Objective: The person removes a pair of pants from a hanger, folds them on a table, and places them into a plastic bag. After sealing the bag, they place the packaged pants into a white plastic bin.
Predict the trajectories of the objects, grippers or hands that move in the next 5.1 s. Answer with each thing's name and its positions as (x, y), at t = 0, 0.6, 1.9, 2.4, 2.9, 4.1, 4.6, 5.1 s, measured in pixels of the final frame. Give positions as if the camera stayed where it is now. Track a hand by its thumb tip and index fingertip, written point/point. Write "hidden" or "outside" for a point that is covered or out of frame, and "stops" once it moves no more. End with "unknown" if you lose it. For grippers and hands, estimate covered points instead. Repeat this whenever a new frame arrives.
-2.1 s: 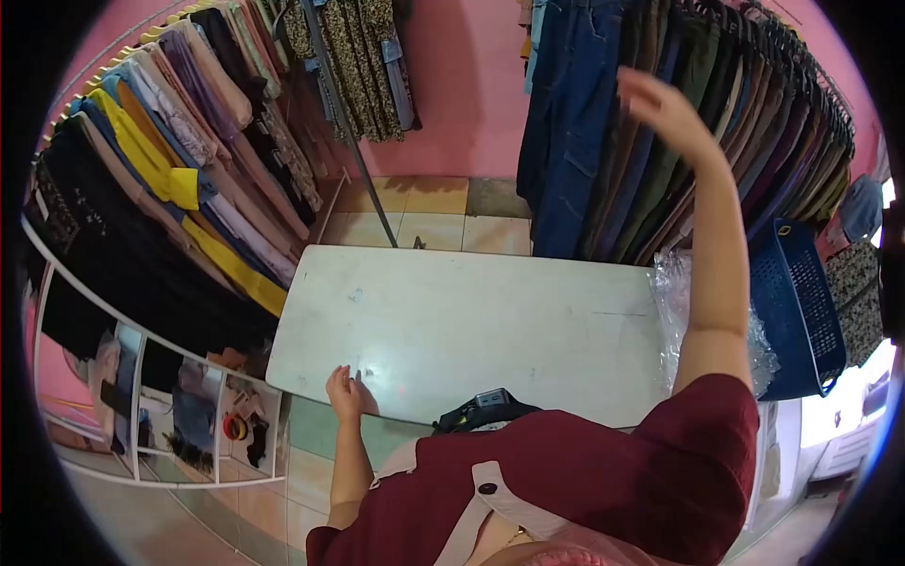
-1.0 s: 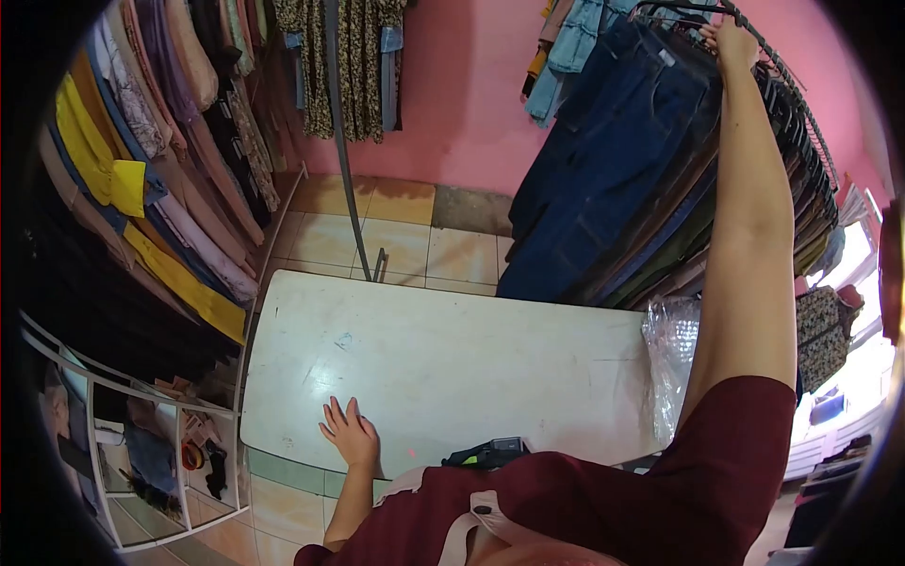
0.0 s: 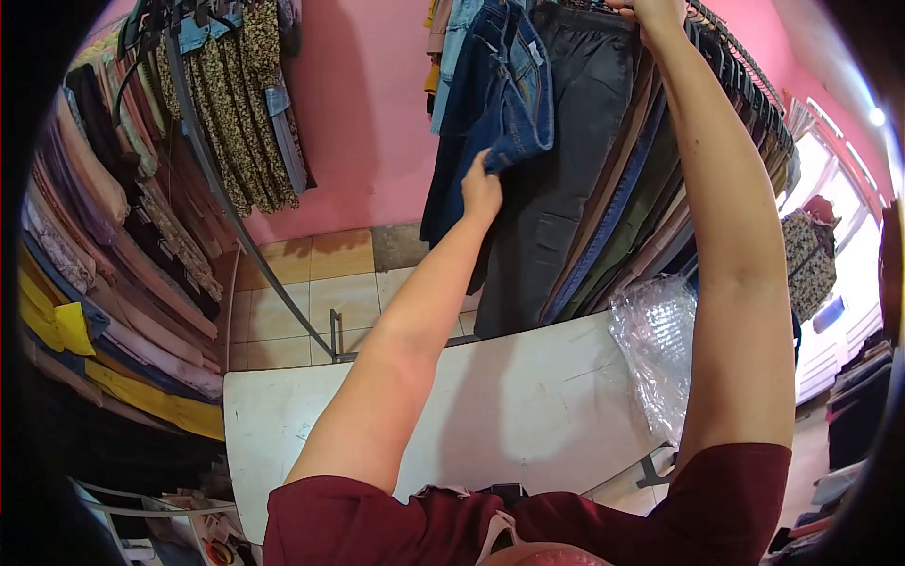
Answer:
blue denim cargo pants: (488, 113) (379, 197) (447, 498) (441, 479) (424, 491) (398, 446) (388, 435) (392, 443)
black clip hanger: (580, 4) hidden (556, 437) (552, 441) (544, 418) (455, 189) outside hidden
left hand: (500, 170)/(488, 145) (242, 42)/(256, 15) (461, 474)/(441, 457) (471, 418)/(474, 407) (435, 411)/(439, 406) (387, 463)/(358, 436) (385, 485)/(368, 469) (385, 487)/(367, 471)
right hand: outside outside (608, 472)/(594, 466) (612, 485)/(604, 474) (645, 441)/(632, 434) (619, 123)/(598, 128) outside outside

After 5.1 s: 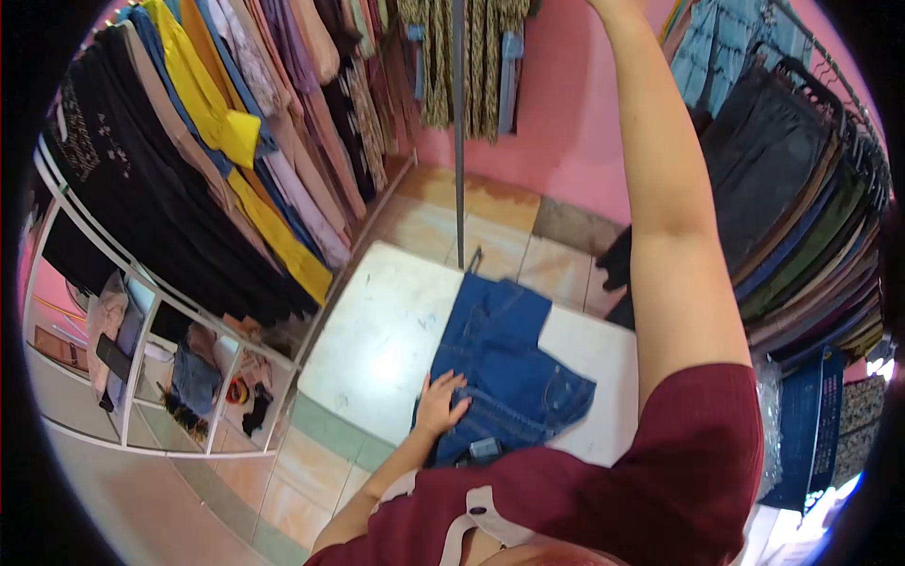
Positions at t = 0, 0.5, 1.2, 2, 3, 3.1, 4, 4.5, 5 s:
blue denim cargo pants: (502, 368) (492, 380) (524, 333) (495, 369) (507, 398) (499, 392) (500, 393) (509, 386) (513, 386)
left hand: (470, 402)/(462, 381) (469, 416)/(469, 401) (347, 304)/(354, 299) (422, 414)/(420, 384) (377, 394)/(388, 373) (377, 393)/(387, 372) (401, 392)/(399, 365) (454, 382)/(470, 374) (456, 388)/(449, 370)
right hand: outside (513, 308)/(541, 293) (640, 338)/(654, 327) (603, 370)/(599, 341) (678, 366)/(699, 347) (662, 401)/(691, 387) (622, 449)/(638, 436) (642, 358)/(642, 348) (680, 379)/(678, 378)

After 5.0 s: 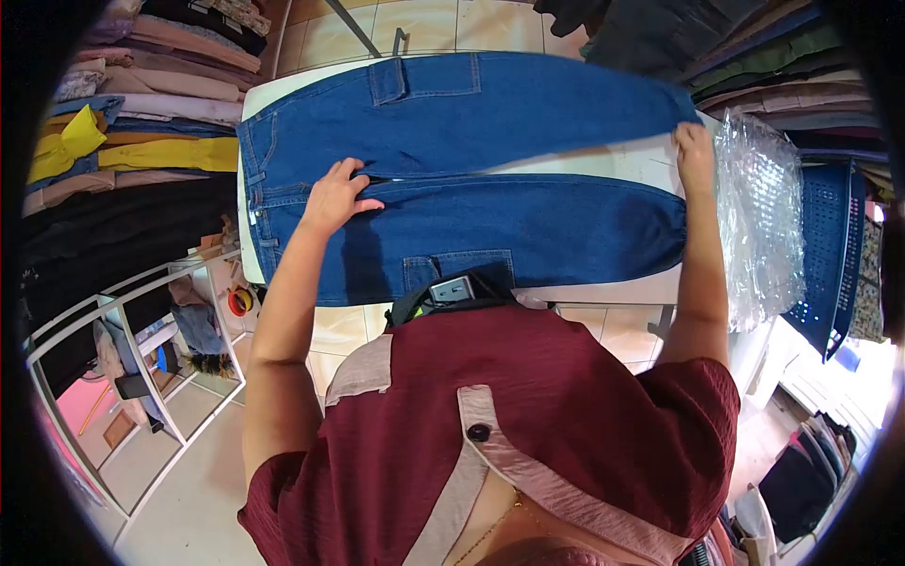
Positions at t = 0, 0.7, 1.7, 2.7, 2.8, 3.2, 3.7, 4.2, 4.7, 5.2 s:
blue denim cargo pants: (445, 173) (448, 181) (414, 196) (417, 190) (411, 194) (397, 196) (381, 203) (383, 204) (397, 202) (423, 201)
left hand: (378, 201)/(362, 183) (350, 198)/(331, 178) (296, 238)/(265, 231) (251, 199)/(242, 203) (233, 208)/(226, 210) (262, 213)/(253, 218) (253, 183)/(251, 185) (310, 209)/(297, 172) (304, 202)/(292, 165) (312, 183)/(298, 158)
right hand: (680, 139)/(676, 137) (660, 197)/(669, 185) (624, 228)/(634, 202) (603, 208)/(621, 189) (599, 209)/(620, 191) (496, 203)/(516, 180) unknown

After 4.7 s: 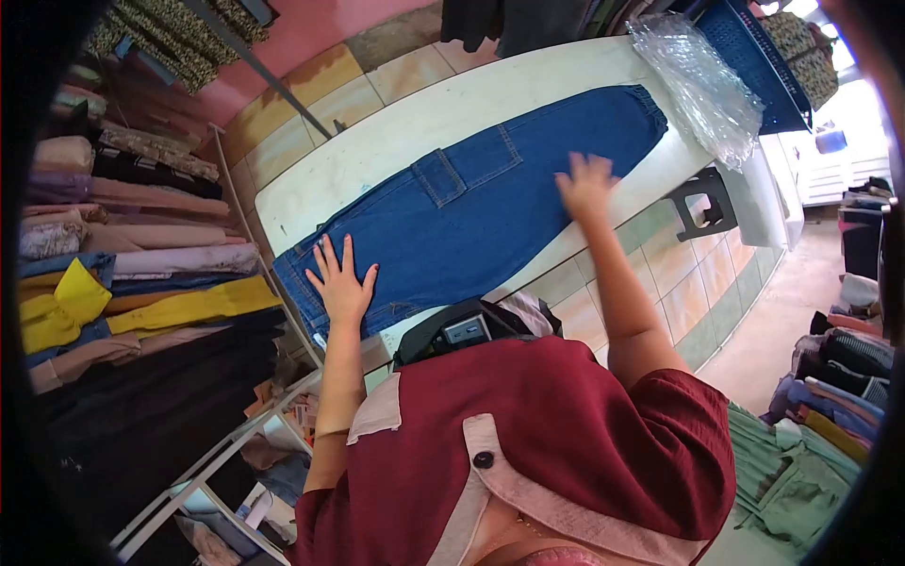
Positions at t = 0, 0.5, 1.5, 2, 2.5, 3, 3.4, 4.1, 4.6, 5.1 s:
blue denim cargo pants: (467, 215) (486, 203) (544, 172) (521, 181) (498, 196) (515, 192) (504, 194) (497, 190) (508, 181) (525, 171)
left hand: (373, 267)/(347, 235) (374, 243)/(347, 228) (507, 196)/(486, 172) (564, 183)/(550, 155) (485, 175)/(497, 171) (476, 284)/(481, 252) (466, 298)/(464, 276) (444, 250)/(430, 244) (470, 270)/(464, 240) (478, 261)/(461, 233)
right hand: (558, 177)/(574, 153) (582, 158)/(594, 135) (621, 116)/(619, 94) (651, 124)/(675, 117) (599, 177)/(595, 131) (677, 129)/(706, 119) (592, 205)/(581, 188) (611, 169)/(607, 161) (550, 232)/(532, 215) (670, 148)/(673, 147)

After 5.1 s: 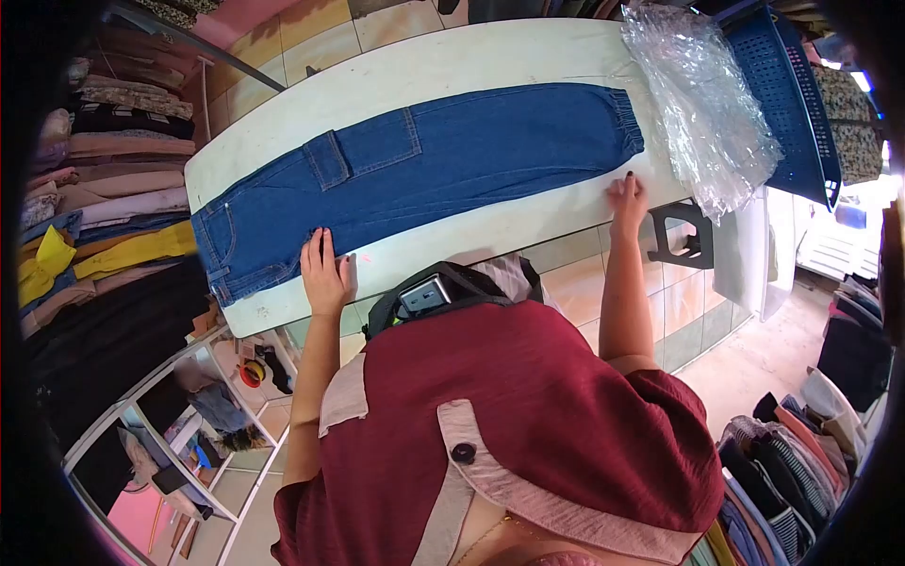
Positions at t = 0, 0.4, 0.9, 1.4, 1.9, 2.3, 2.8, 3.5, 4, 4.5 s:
blue denim cargo pants: (417, 167) (407, 169) (327, 205) (329, 200) (335, 194) (331, 195) (312, 205) (307, 214) (315, 206) (319, 202)
left hand: (343, 257)/(326, 229) (342, 240)/(328, 229) (324, 235)/(315, 222) (319, 219)/(292, 208) (344, 193)/(315, 163) (345, 193)/(311, 163) (257, 304)/(265, 298) (278, 263)/(235, 259) (321, 258)/(314, 240) (320, 257)/(316, 235)
right hand: (626, 170)/(635, 168) (598, 137)/(605, 127) (401, 229)/(371, 215) (475, 210)/(484, 165) (441, 149)/(457, 105) (412, 152)/(417, 109) (368, 185)/(359, 140) (456, 188)/(457, 162) (332, 234)/(323, 201) (341, 207)/(326, 184)

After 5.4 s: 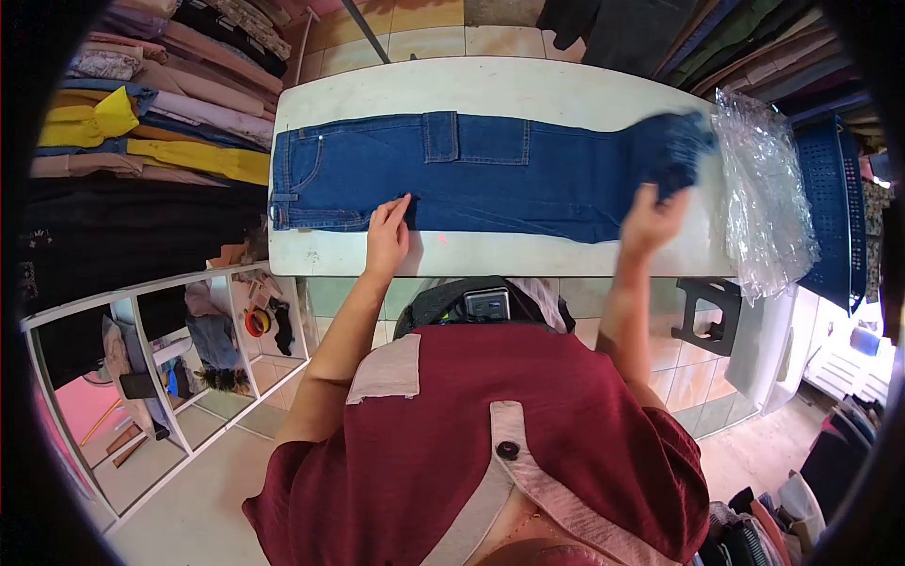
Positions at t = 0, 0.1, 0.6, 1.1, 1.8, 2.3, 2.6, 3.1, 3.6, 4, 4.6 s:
blue denim cargo pants: (474, 177) (440, 172) (424, 174) (428, 173) (444, 168) (428, 171) (416, 171) (426, 168) (499, 175) (510, 169) (590, 162)
left hand: (400, 222)/(407, 197) (400, 217)/(402, 194) (424, 183)/(407, 190) (448, 175)/(450, 143) (457, 182)/(447, 137) (436, 176)/(436, 150) (297, 253)/(297, 250) (378, 179)/(368, 168) (437, 231)/(441, 190) (440, 196)/(442, 161) (526, 183)/(513, 158)
right hand: (650, 181)/(669, 171) (534, 181)/(553, 140) (555, 228)/(585, 192) (554, 174)/(575, 148) (558, 126)/(566, 102) (517, 174)/(529, 136) (424, 210)/(418, 167) (470, 167)/(459, 147) (554, 179)/(566, 153) (559, 166)/(565, 152) (601, 167)/(626, 144)

